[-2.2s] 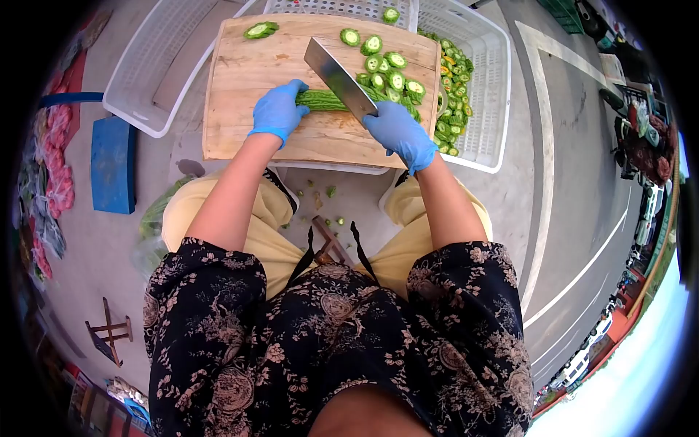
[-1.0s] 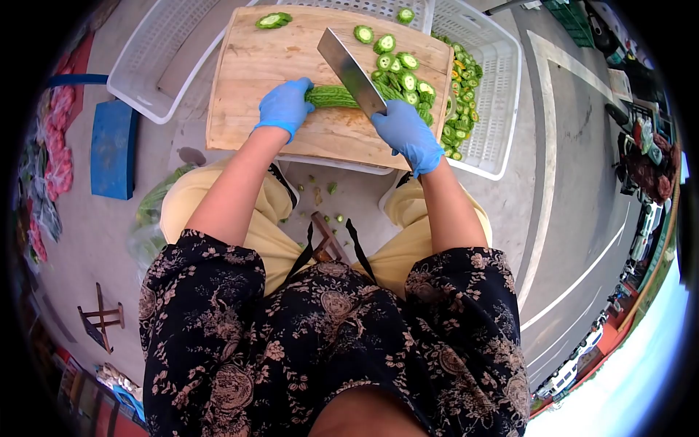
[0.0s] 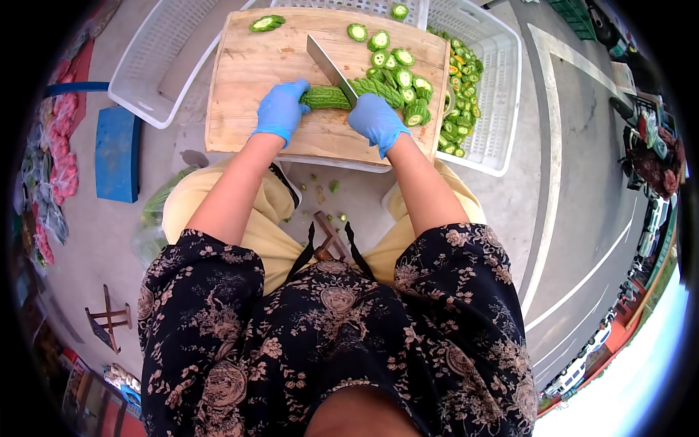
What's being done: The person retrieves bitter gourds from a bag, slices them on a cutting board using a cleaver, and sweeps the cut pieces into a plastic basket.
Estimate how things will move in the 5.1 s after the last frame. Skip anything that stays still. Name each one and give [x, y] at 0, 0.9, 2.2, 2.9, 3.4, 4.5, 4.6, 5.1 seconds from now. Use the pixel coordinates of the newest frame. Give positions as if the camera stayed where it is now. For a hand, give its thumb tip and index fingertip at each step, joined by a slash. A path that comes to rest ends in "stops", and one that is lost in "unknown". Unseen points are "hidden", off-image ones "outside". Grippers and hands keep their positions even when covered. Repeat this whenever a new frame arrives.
steel cleaver with wooden handle: [332, 71] [350, 70] [335, 59] [333, 62] [331, 61] [328, 67] [326, 68] [327, 59]
right hand: [356, 114]/[358, 118] [380, 113]/[384, 120] [364, 104]/[370, 111] [364, 105]/[371, 114] [359, 105]/[364, 112] [362, 110]/[368, 118] [359, 111]/[365, 118] [352, 103]/[357, 111]

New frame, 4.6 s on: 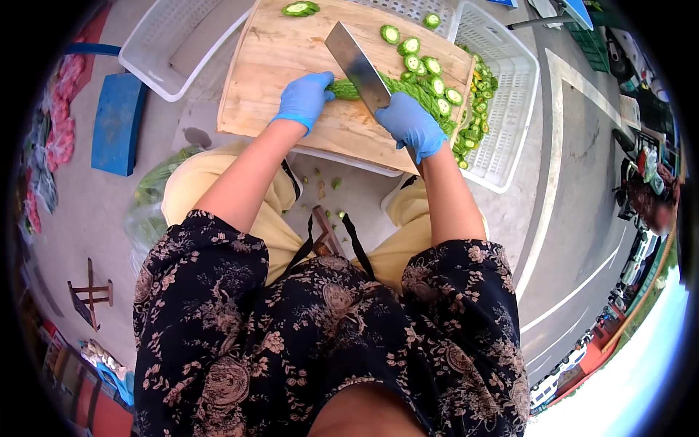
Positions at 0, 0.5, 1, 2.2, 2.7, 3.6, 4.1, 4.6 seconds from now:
steel cleaver with wooden handle: [358, 66] [361, 57] [350, 60] [333, 56] [341, 61] [324, 78] [352, 70] [437, 84]
green bitter gourd: [344, 90] [341, 89] [337, 87] [331, 83] [332, 87] [329, 96] [334, 73] hidden
pile of bitter gourd slices: [424, 82] [424, 82] [424, 82] [424, 82] [424, 82] [424, 82] [424, 82] [461, 94]
left hand: [330, 94]/[327, 84] [327, 91]/[325, 81] [322, 90]/[321, 82] [319, 86]/[315, 83] [334, 96]/[332, 82] [325, 97]/[321, 91] [335, 83]/[333, 70] [410, 48]/[423, 31]
right hand: [385, 114]/[388, 121] [379, 105]/[381, 113] [372, 108]/[375, 117] [358, 101]/[359, 108] [361, 104]/[364, 114] [361, 119]/[360, 120] [367, 118]/[364, 125] [446, 128]/[441, 129]

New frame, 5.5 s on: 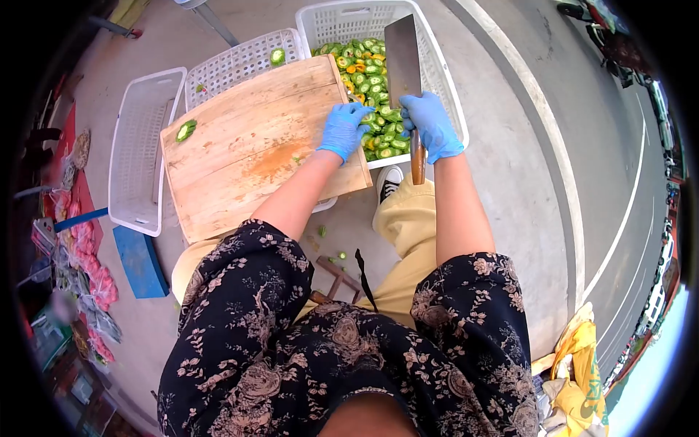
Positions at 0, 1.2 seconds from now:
steel cleaver with wooden handle: [403, 63] [197, 384]
left hand: [366, 127]/[373, 110] [230, 348]/[217, 341]
right hand: [404, 100]/[401, 105] [201, 395]/[197, 388]

